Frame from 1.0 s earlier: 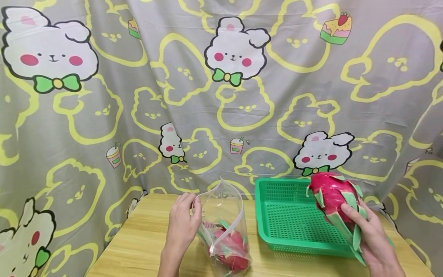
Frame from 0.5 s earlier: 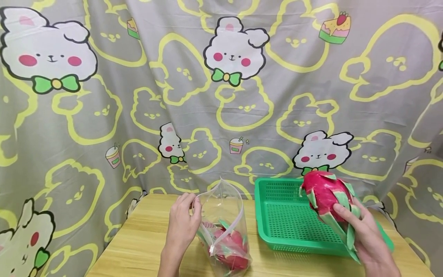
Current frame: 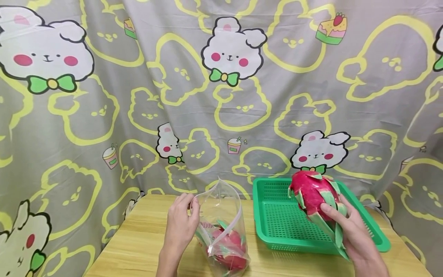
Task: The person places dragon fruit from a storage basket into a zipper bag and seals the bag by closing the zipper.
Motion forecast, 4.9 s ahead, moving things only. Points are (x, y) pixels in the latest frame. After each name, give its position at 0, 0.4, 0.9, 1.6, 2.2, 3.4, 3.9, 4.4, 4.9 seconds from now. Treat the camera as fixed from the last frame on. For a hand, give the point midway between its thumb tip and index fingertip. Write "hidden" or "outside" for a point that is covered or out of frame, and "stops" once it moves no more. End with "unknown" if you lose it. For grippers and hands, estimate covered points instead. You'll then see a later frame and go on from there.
red dragon fruit with green leaves: (316, 198) (310, 197) (301, 199) (294, 199) (283, 201) (265, 200) (233, 200) (213, 204) (216, 209)
clear plastic zipper bag: (222, 227) (222, 227) (223, 227) (222, 227) (223, 227) (219, 229) (218, 232) stops
right hand: (334, 198) (326, 198) (315, 197) (307, 198) (296, 201) (281, 195) (235, 189) (210, 196) (210, 202)

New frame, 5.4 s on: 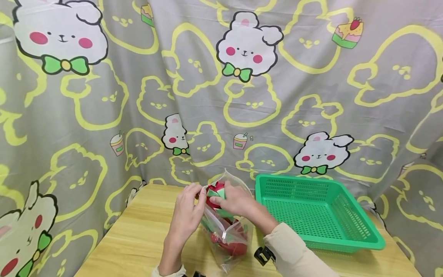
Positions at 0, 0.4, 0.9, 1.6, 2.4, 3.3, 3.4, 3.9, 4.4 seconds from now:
red dragon fruit with green leaves: (222, 202) (220, 204) (220, 204) (220, 205) (220, 203) (221, 207) (221, 208) (219, 219) (221, 225)
clear plastic zipper bag: (227, 224) (226, 225) (227, 225) (226, 224) (226, 223) (225, 225) (224, 228) (212, 237) (210, 239)
red dragon fruit with green leaves: (230, 241) (230, 241) (230, 241) (230, 241) (230, 241) (228, 242) (227, 246) (208, 262) (199, 262)
left hand: (204, 197) (202, 197) (202, 199) (200, 201) (199, 210) (202, 204) (203, 203) (204, 202) (208, 203)
right hand: (219, 191) (214, 199) (219, 198) (217, 200) (218, 194) (228, 209) (232, 207) (228, 214) (226, 224)

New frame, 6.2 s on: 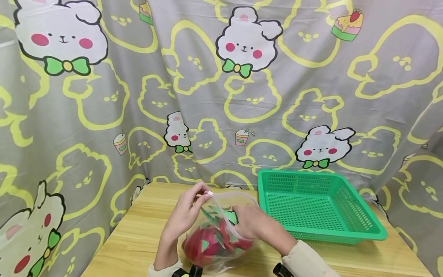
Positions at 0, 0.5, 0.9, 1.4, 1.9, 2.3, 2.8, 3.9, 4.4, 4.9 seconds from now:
red dragon fruit with green leaves: (233, 235) (229, 236) (226, 235) (225, 227) (226, 223) (249, 221) (245, 231) (244, 238) (245, 237) (244, 233)
clear plastic zipper bag: (217, 233) (214, 231) (213, 230) (213, 227) (212, 226) (235, 225) (233, 230) (226, 234) stops
red dragon fruit with green leaves: (203, 246) (196, 240) (195, 239) (195, 238) (195, 239) (218, 239) (211, 239) stops
left hand: (211, 197) (208, 194) (205, 194) (201, 190) (197, 189) (202, 189) (212, 189) (217, 192) (217, 189) (212, 187)
right hand: (230, 226) (228, 228) (225, 222) (243, 208) (252, 214) (269, 206) (269, 222) (220, 193) (226, 198) (236, 206)

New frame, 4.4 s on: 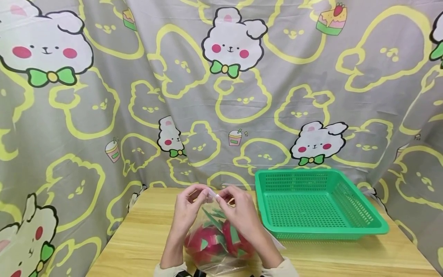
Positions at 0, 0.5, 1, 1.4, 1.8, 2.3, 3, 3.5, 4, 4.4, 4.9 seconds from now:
red dragon fruit with green leaves: (237, 239) (236, 235) (237, 233) (237, 233) (238, 232) (237, 231) (232, 221) (242, 190) (241, 206) (238, 221) (232, 232)
clear plastic zipper bag: (219, 235) (219, 234) (219, 233) (219, 233) (220, 233) (219, 232) (217, 227) (229, 197) (228, 206) (226, 217) (225, 225)
red dragon fruit with green leaves: (205, 244) (205, 244) (205, 244) (205, 245) (206, 245) (205, 244) (201, 241) (219, 208) stops
left hand: (209, 192) (204, 190) (200, 189) (201, 190) (200, 189) (196, 188) (186, 183) (188, 171) (189, 197) (192, 215) (194, 222)
right hand: (217, 200) (228, 208) (237, 213) (244, 216) (250, 219) (259, 222) (267, 214) (267, 182) (269, 210) (263, 238) (256, 253)

